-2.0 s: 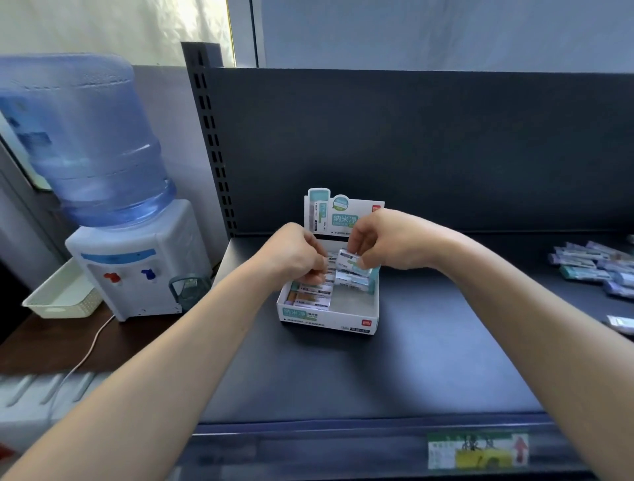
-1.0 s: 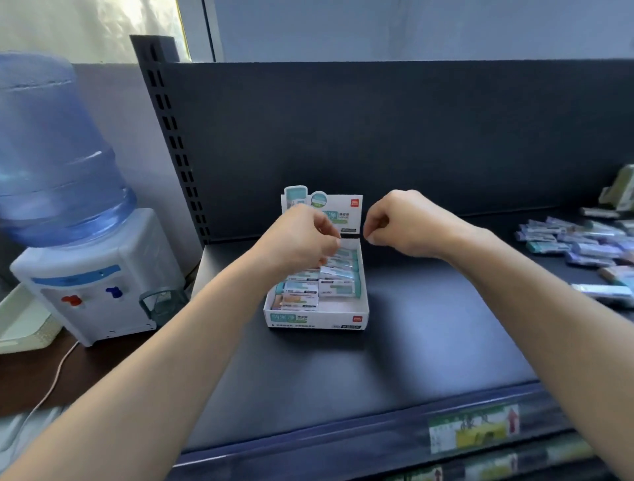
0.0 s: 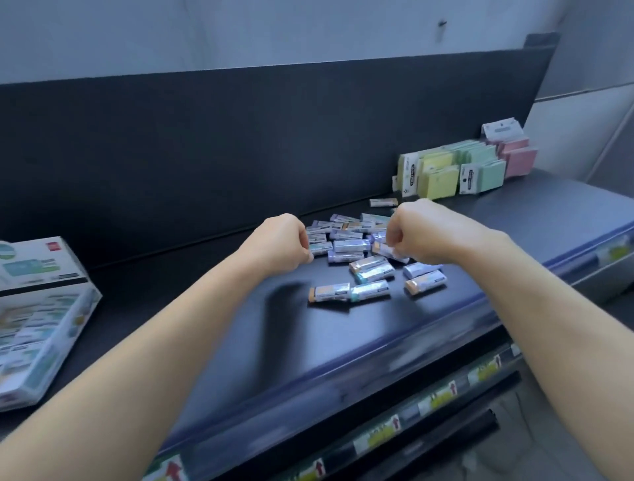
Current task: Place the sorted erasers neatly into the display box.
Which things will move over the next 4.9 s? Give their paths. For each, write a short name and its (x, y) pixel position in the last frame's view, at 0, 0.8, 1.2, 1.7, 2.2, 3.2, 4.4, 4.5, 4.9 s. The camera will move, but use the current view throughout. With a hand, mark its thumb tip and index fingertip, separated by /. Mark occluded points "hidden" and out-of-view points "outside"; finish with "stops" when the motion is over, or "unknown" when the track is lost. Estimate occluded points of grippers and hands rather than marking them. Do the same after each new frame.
teal eraser in white sleeve: (319, 248) (316, 249) (313, 250) (305, 238) (255, 233) outside outside outside outside
teal eraser in white sleeve: (374, 273) (374, 273) (372, 276) (339, 228) (303, 204) outside outside outside outside
left hand: (310, 253)/(307, 250) (308, 255)/(301, 247) (304, 256)/(305, 249) (300, 243)/(298, 239) (259, 226)/(262, 223) outside outside outside outside
right hand: (397, 245)/(395, 249) (379, 266)/(378, 266) (381, 275)/(382, 271) (347, 226)/(347, 224) (304, 197)/(294, 195) outside outside outside outside

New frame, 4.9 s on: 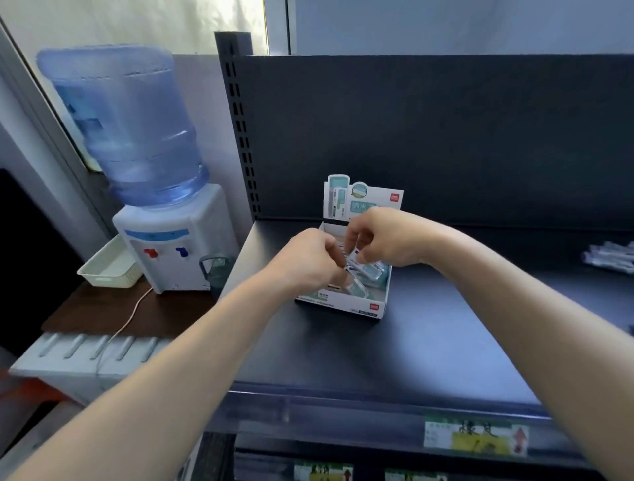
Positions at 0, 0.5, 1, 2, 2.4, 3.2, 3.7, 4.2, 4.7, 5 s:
teal eraser in white sleeve: (366, 267) (365, 275) (364, 276) (359, 286) (358, 286) hidden hidden hidden hidden hidden
left hand: (350, 283)/(345, 274) (358, 289)/(346, 279) (347, 287)/(345, 283) (336, 273)/(339, 271) (326, 280)/(331, 277) (349, 279)/(350, 278) outside outside outside outside
right hand: (355, 257)/(344, 253) (353, 265)/(344, 256) (355, 267)/(344, 259) (346, 289)/(343, 277) (361, 279)/(353, 279) (371, 258)/(358, 261) outside outside outside outside

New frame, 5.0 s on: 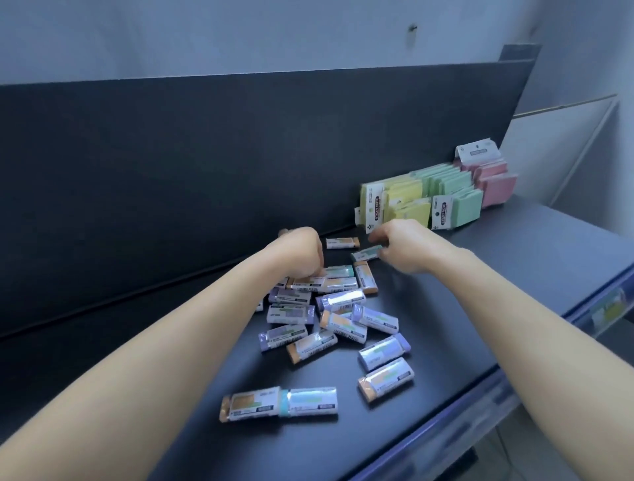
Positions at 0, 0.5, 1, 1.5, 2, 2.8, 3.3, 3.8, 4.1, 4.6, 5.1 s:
teal eraser in white sleeve: (337, 271) (337, 260) (318, 258) (113, 364) outside outside outside outside outside outside outside
teal eraser in white sleeve: (368, 254) (361, 253) (329, 234) (147, 282) outside outside outside outside outside outside outside
left hand: (325, 267)/(318, 268) (327, 259)/(327, 258) (304, 259)/(303, 257) (105, 357)/(103, 351) outside outside outside outside outside outside outside
right hand: (388, 249)/(369, 236) (371, 260)/(372, 252) (342, 241)/(338, 238) (139, 298)/(149, 293) outside outside outside outside outside outside outside

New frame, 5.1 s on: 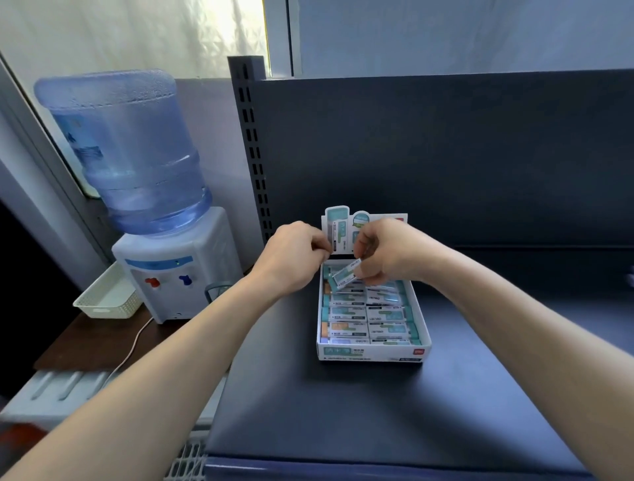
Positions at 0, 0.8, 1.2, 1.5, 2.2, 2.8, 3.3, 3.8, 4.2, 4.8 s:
orange eraser in white sleeve: outside outside outside outside outside outside outside outside outside (605, 306)
left hand: (324, 246)/(332, 245) (382, 242)/(387, 247) (632, 292)/outside outside outside outside outside outside outside (591, 313)/(594, 328)
right hand: (357, 274)/(357, 261) (400, 257)/(386, 260) outside outside outside outside outside outside outside outside

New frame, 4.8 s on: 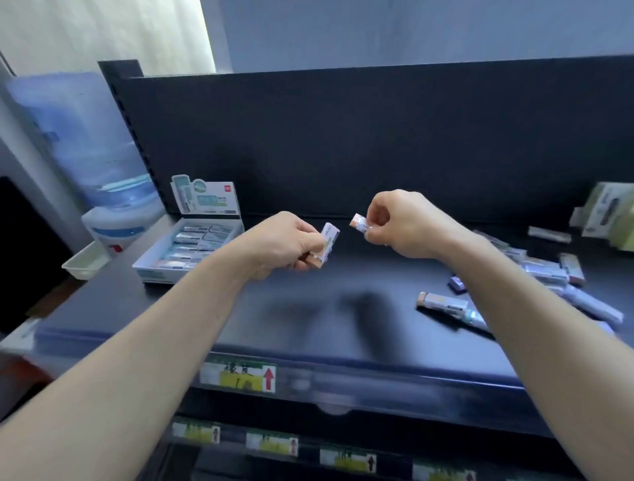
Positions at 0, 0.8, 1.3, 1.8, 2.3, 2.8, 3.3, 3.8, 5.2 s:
orange eraser in white sleeve: (323, 245) (160, 225) (173, 247) (177, 247) (179, 255) (181, 256) hidden hidden hidden
orange eraser in white sleeve: (362, 224) (196, 214) (193, 217) (176, 228) (175, 239) (179, 240) hidden hidden hidden
orange eraser in white sleeve: (441, 303) (441, 303) (441, 303) (441, 303) (441, 303) (441, 303) (441, 303) (441, 303) (473, 270)
orange eraser in white sleeve: (579, 347) (579, 347) (579, 347) (579, 347) (579, 347) (579, 347) (579, 347) (579, 347) (555, 306)
left hand: (313, 250)/(317, 262) (157, 232)/(148, 228) (169, 240)/(163, 233) (172, 239)/(163, 238) (170, 258)/(163, 238) (173, 256)/(162, 238) (228, 222)/(224, 220) (373, 270)/(371, 270) (471, 274)/(478, 264)
right hand: (364, 232)/(369, 228) (206, 218)/(213, 215) (199, 218)/(205, 218) (185, 228)/(189, 227) (183, 243)/(183, 233) (191, 233)/(185, 235) (271, 233)/(271, 235) (488, 290)/(475, 294) (564, 318)/(577, 321)

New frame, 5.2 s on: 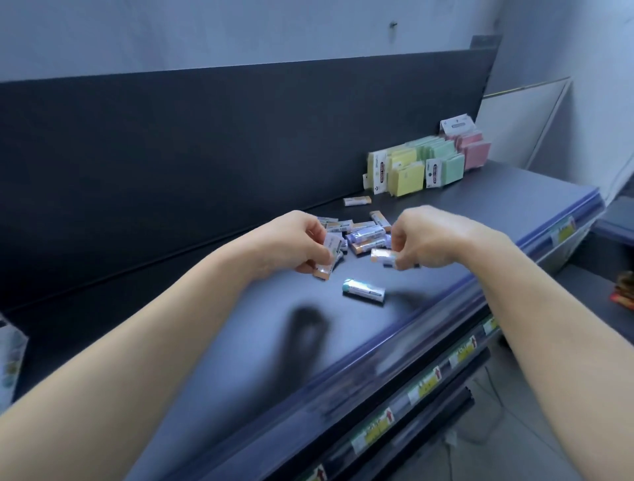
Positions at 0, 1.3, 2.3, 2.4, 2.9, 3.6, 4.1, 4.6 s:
orange eraser in white sleeve: (328, 256) outside outside outside outside outside outside hidden
orange eraser in white sleeve: (387, 257) outside outside outside outside outside outside hidden
left hand: (327, 260)/(328, 249) outside outside outside outside outside outside (192, 275)/(212, 280)
right hand: (396, 263)/(402, 260) outside outside outside outside outside outside (296, 252)/(294, 253)

